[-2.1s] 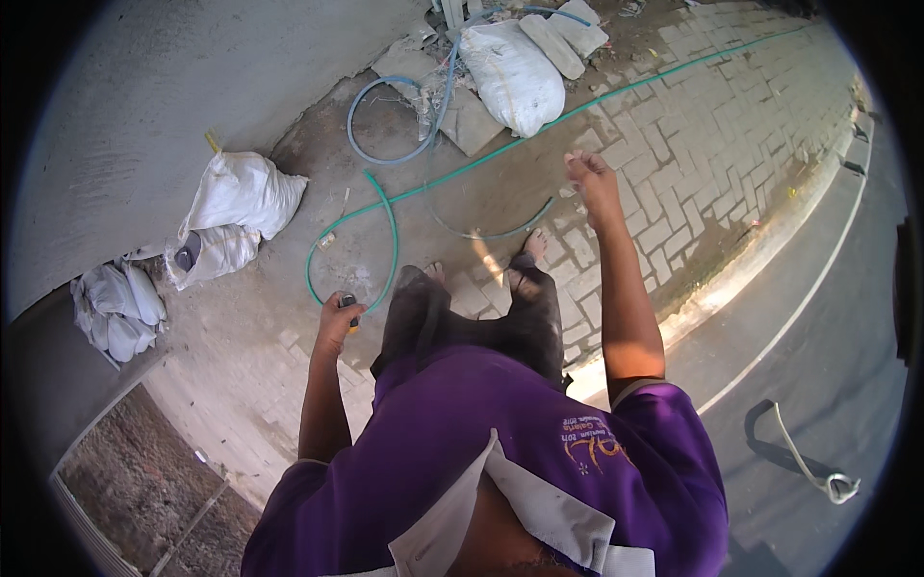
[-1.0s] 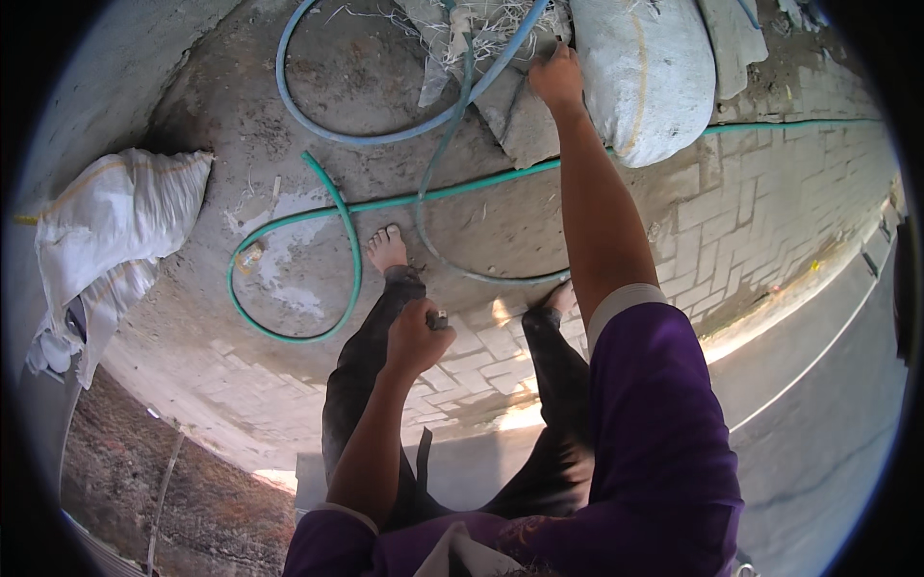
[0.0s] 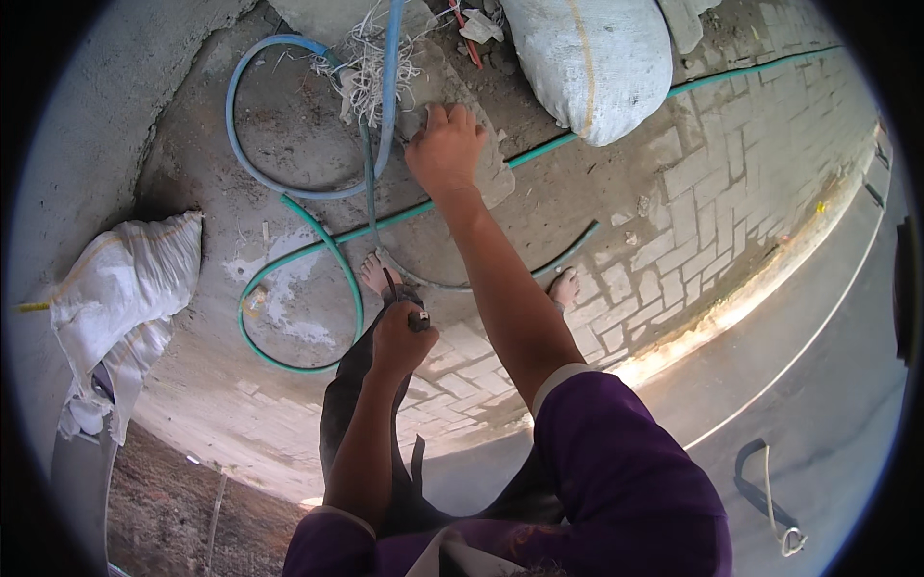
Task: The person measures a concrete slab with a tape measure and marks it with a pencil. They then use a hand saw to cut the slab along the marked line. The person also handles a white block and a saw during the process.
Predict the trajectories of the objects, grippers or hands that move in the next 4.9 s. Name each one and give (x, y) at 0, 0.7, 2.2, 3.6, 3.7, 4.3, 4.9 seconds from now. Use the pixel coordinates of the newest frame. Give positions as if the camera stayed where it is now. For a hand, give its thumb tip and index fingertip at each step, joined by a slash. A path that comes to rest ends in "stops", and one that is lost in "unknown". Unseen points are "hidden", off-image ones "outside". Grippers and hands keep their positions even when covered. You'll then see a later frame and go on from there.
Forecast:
gray concrete slab: (455, 127) (441, 136) (529, 182) (580, 220) (580, 220) (580, 220) (582, 233)
black and yellow tape measure: (417, 320) (418, 321) (420, 318) (435, 314) stops
left hand: (432, 328)/(420, 316) (435, 328)/(420, 317) (440, 324)/(421, 312) (457, 320)/(437, 310) stops
right hand: (413, 140)/(438, 106) (494, 157)/(489, 165) (514, 243)/(559, 207) (597, 256)/(592, 252) (601, 255)/(595, 251) (596, 263)/(600, 266) (622, 199)/(620, 200)

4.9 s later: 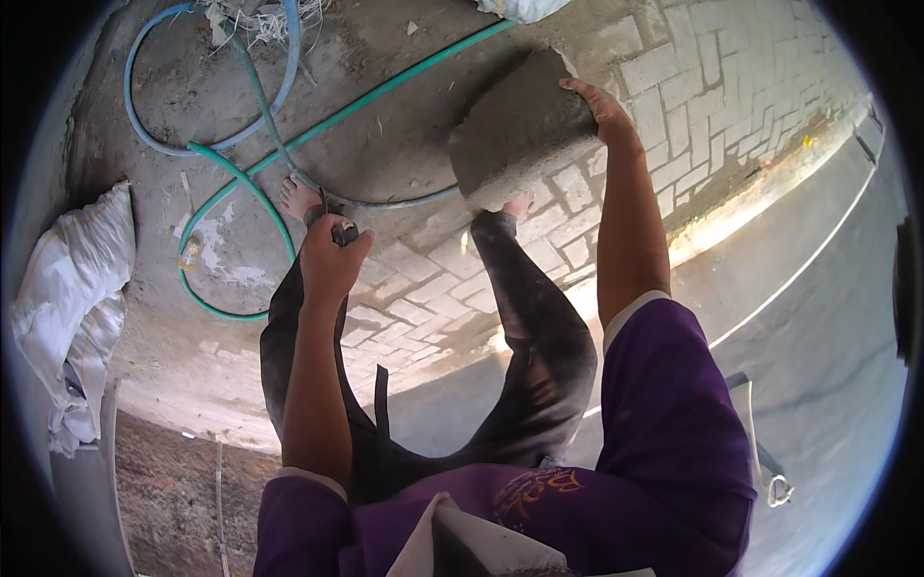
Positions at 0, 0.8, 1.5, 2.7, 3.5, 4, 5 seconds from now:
gray concrete slab: (521, 130) (512, 173) (483, 164) (468, 139) (443, 168) (414, 159) (466, 133)
black and yellow tape measure: (344, 234) (353, 226) (355, 229) (356, 227) (338, 215) (322, 236) (381, 214)
left hand: (369, 233)/(347, 226) (378, 230)/(357, 225) (376, 231)/(351, 219) (371, 237)/(360, 211) (359, 221)/(348, 199) (335, 218)/(330, 201) (405, 225)/(396, 183)
right hand: (564, 86)/(565, 92) (520, 193)/(576, 141) (505, 226)/(554, 152) (440, 188)/(463, 138) (499, 138)/(491, 141) (457, 127)/(476, 131) (486, 74)/(495, 84)

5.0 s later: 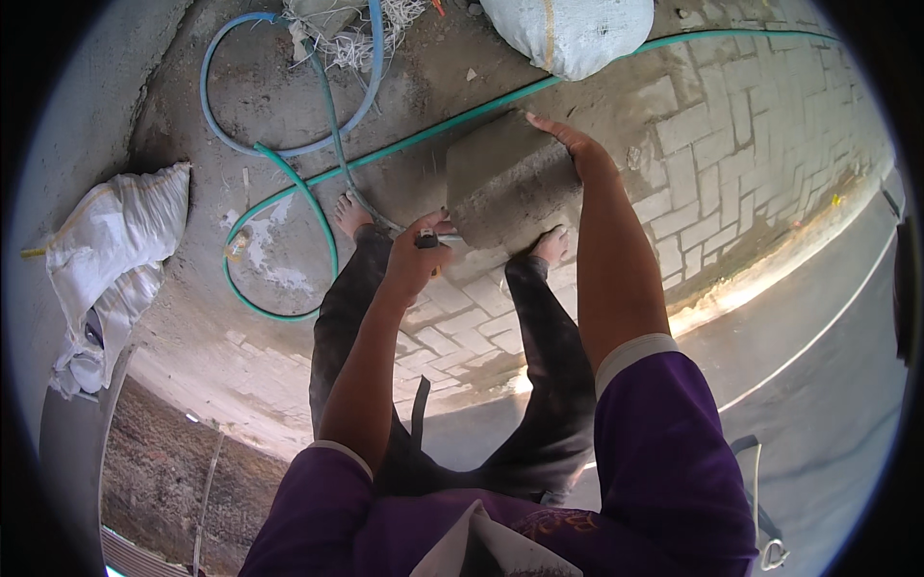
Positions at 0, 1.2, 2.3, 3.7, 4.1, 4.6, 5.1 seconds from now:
gray concrete slab: (511, 179) (483, 213) (648, 501) (259, 456) (229, 449) (209, 427) (152, 421)
black and yellow tape measure: (427, 241) (384, 216) (383, 473) (403, 491) (341, 491) (271, 496) (258, 473)
left hand: (447, 253)/(443, 216) (403, 217)/(391, 192) (381, 465)/(380, 466) (390, 489)/(395, 486) (329, 487)/(334, 484) (265, 492)/(268, 491) (250, 466)/(253, 466)
right hand: (533, 127)/(541, 137) (495, 242)/(538, 182) (649, 450)/(708, 409) (307, 459)/(265, 427) (264, 454)/(226, 425) (234, 423)/(217, 395) (175, 419)/(149, 390)

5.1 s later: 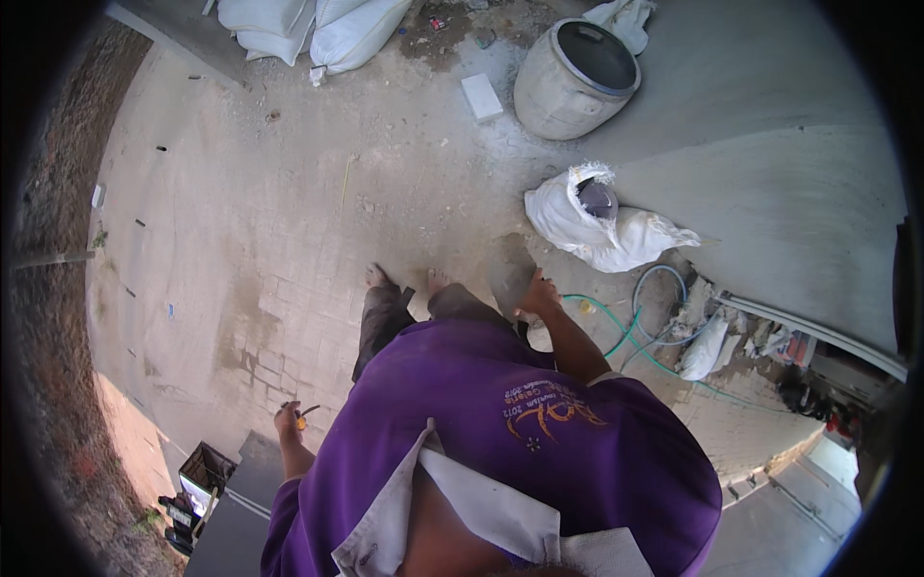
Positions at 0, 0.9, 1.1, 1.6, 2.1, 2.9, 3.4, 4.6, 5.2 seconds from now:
gray concrete slab: (510, 273) (414, 145) (426, 164) (426, 157) (432, 156) stops
black and yellow tape measure: (296, 420) (375, 232) (396, 231) (386, 227) (377, 214) (394, 219) (395, 220) (394, 156) (395, 143)
left hand: (295, 401)/(292, 405) (386, 232)/(380, 232) (403, 231)/(395, 232) (396, 226)/(390, 228) (390, 215)/(384, 213) (403, 223)/(398, 216) (402, 217)/(401, 223) (398, 156)/(392, 158) (398, 145)/(394, 146)
right hand: (518, 311)/(544, 269) (438, 179)/(445, 153) (453, 177)/(467, 158) (412, 170)/(437, 159) (430, 173)/(450, 159) (416, 211)/(418, 211) (402, 223)/(408, 227) (471, 196)/(468, 198) (460, 185)/(460, 187)

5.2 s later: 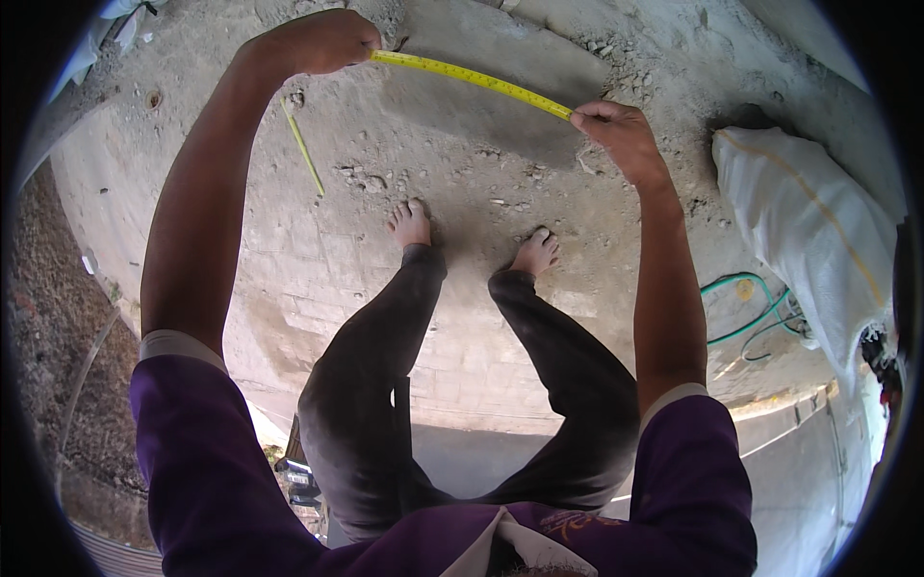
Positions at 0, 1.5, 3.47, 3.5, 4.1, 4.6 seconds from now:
black and yellow tape measure: (354, 50) (311, 54) (374, 17) (373, 18) (386, 16) (381, 16)
left hand: (365, 51)/(356, 56) (339, 58)/(341, 45) (390, 23)/(393, 16) stops
right hand: (575, 118)/(572, 117) (567, 88)/(566, 87) (553, 69)/(552, 69) stops

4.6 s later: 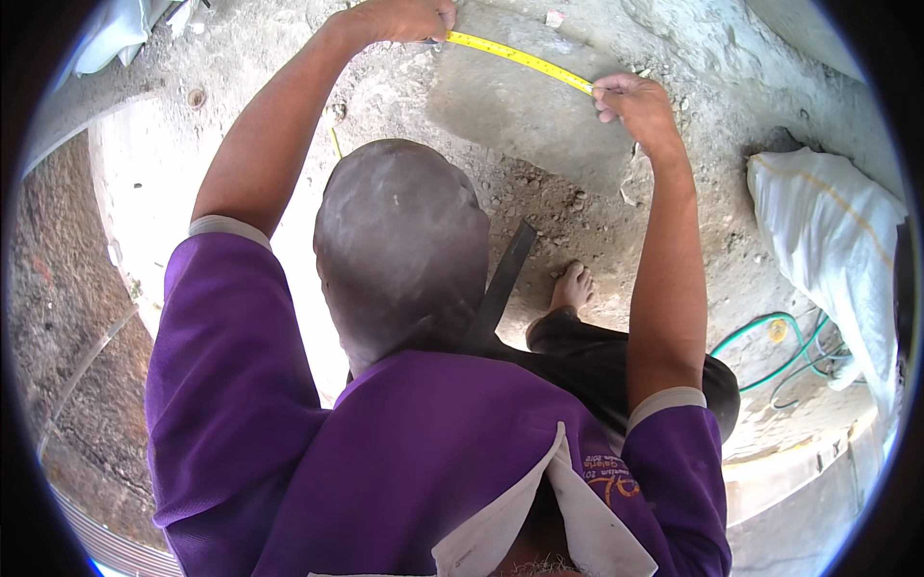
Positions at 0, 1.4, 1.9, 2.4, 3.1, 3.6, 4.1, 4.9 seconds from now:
black and yellow tape measure: (427, 29) (425, 27) (423, 28) (399, 46) (400, 117) (221, 426) (203, 424) hidden
left hand: (439, 32)/(441, 31) (435, 32)/(433, 28) (434, 32)/(432, 29) (408, 54)/(404, 50) (414, 151)/(434, 100) (279, 475)/(276, 388) (230, 457)/(231, 426) (182, 435)/(182, 419)
right hand: (597, 93)/(593, 89) (600, 76)/(597, 82) (599, 82)/(589, 89) (569, 114)/(565, 121) (614, 188)/(604, 186) (610, 464)/(635, 425) outside unknown

